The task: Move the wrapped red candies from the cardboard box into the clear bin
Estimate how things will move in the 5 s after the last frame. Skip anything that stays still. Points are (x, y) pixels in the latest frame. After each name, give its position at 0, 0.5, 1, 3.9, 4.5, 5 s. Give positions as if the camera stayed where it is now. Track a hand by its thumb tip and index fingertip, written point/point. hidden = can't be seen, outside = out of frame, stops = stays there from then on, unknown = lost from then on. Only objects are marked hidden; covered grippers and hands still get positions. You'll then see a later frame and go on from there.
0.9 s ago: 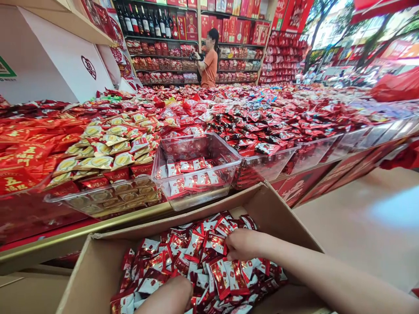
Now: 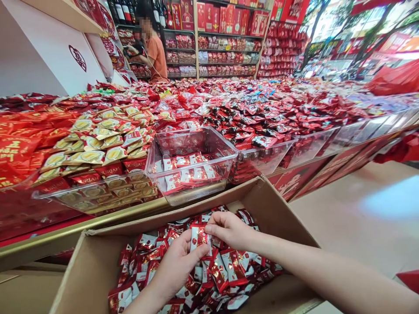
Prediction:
red and white wrapped candies: (200, 239) (196, 227) (199, 235) hidden hidden hidden
red and white wrapped candies: hidden hidden hidden hidden (208, 241) (199, 229)
left hand: (210, 245)/(211, 235) (203, 237)/(202, 214) (206, 250)/(213, 238) (203, 250)/(207, 251) (204, 235)/(203, 233) (207, 237)/(206, 225)
right hand: (204, 229)/(211, 234) (206, 220)/(207, 227) (202, 244)/(202, 221) (211, 224)/(201, 217) (207, 235)/(208, 229) (203, 229)/(206, 230)

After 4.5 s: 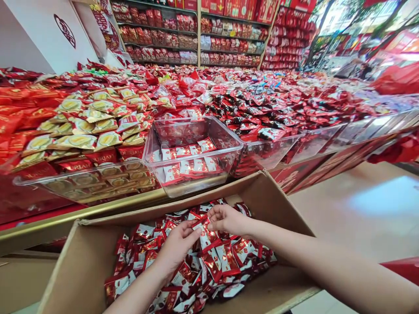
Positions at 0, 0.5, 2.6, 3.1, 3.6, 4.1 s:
red and white wrapped candies: (206, 234) (198, 221) hidden hidden hidden hidden
red and white wrapped candies: hidden hidden hidden (199, 220) (198, 224) (198, 232)
right hand: (206, 228)/(207, 221) (202, 222)/(205, 223) (152, 176)/(159, 177) (198, 225)/(209, 224) (202, 219)/(210, 225) (210, 212)/(202, 211)

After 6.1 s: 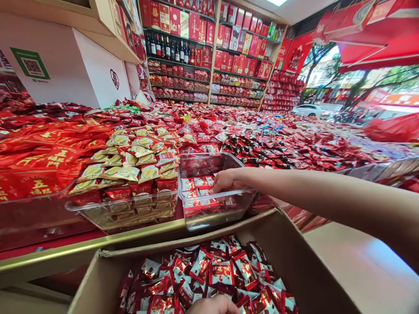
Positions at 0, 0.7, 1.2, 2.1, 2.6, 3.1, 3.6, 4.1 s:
red and white wrapped candies: hidden hidden (224, 292) (229, 269) (229, 270) (226, 268) (218, 278) (220, 272)
right hand: (210, 195)/(213, 194) (209, 169)/(211, 168) (235, 299)/(218, 269) (229, 248)/(236, 268) (235, 236)/(231, 268) (229, 255)/(231, 267) (227, 281)/(244, 296) (229, 299)/(229, 305)

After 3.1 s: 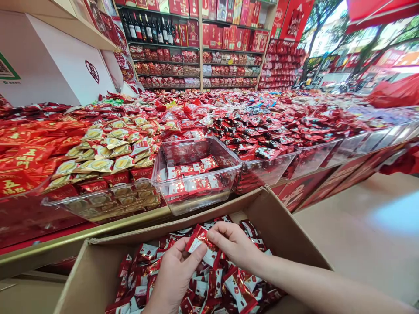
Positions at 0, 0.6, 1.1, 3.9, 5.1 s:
red and white wrapped candies: (204, 246) (193, 255) (196, 250) (190, 245) (185, 239)
left hand: (207, 241)/(205, 237) (188, 231)/(189, 245) (187, 235)/(186, 252) (190, 242)/(184, 249) (189, 238)/(188, 230)
right hand: (207, 234)/(211, 245) (201, 257)/(219, 268) (200, 272)/(205, 276) (187, 249)/(193, 252) (191, 244)/(194, 239)

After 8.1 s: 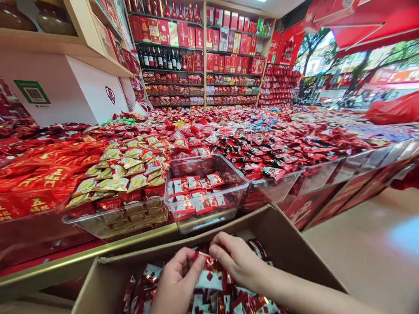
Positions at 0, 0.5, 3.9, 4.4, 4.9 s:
red and white wrapped candies: (209, 272) (212, 269) (204, 181) hidden hidden
left hand: (206, 256)/(203, 266) (205, 256)/(207, 257) unknown
right hand: (213, 251)/(218, 259) (216, 244)/(228, 263) (210, 189)/(209, 185) (210, 268)/(212, 265) (232, 299)/(227, 297)

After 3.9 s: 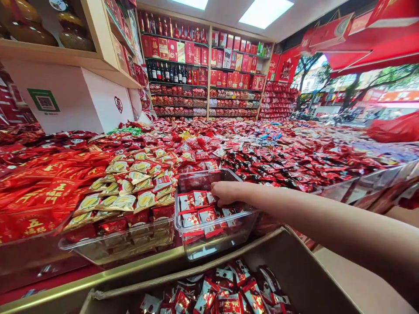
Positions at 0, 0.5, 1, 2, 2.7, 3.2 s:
red and white wrapped candies: hidden hidden hidden (237, 307) (226, 305) (234, 308)
right hand: (220, 206)/(219, 202) (231, 313)/(231, 307) outside (239, 284)/(241, 283) (245, 303)/(236, 297) (238, 286)/(247, 298)

